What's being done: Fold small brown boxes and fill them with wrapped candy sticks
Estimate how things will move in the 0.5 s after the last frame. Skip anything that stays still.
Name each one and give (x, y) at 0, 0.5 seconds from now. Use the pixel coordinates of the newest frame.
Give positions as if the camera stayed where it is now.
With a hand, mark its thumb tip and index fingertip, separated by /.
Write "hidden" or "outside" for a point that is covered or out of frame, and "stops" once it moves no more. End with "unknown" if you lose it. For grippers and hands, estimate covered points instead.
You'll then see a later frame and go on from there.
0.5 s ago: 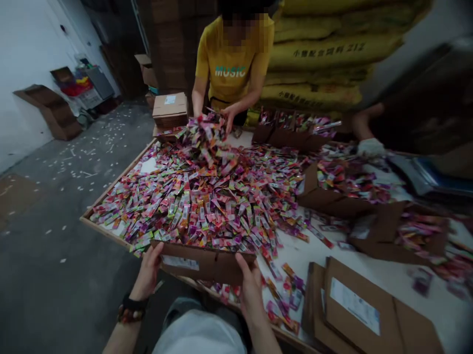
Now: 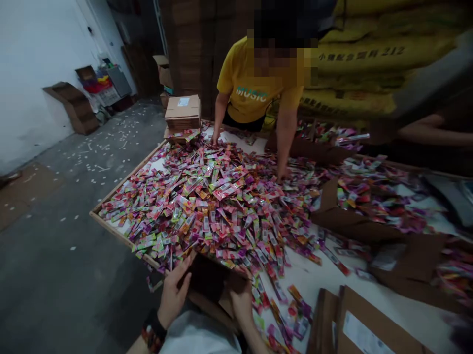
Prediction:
left hand: (189, 272)/(194, 263) (178, 257)/(177, 247)
right hand: (225, 280)/(235, 264) (212, 333)/(206, 276)

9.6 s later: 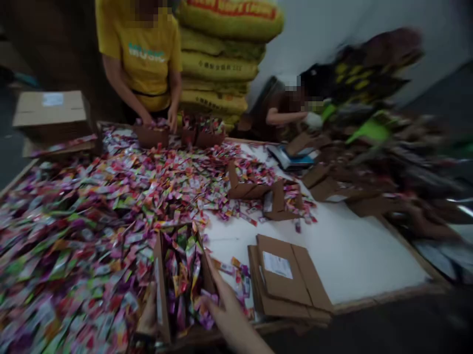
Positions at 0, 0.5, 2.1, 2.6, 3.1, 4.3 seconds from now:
small brown cardboard box: (183, 280) (249, 236) (269, 206) (269, 206) (269, 206) hidden
small brown cardboard box: (290, 273) (290, 273) (295, 273) (290, 269) (151, 338) hidden
right hand: (203, 293)/(205, 255) (279, 236)/(272, 223) (300, 269)/(307, 270) unknown

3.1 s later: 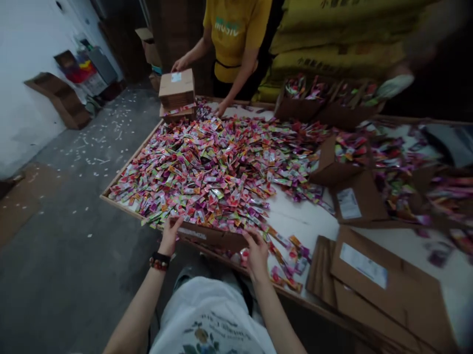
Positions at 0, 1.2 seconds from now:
left hand: (184, 218)/(182, 218) (198, 221)/(189, 203)
right hand: (248, 230)/(248, 230) (181, 239)/(164, 215)

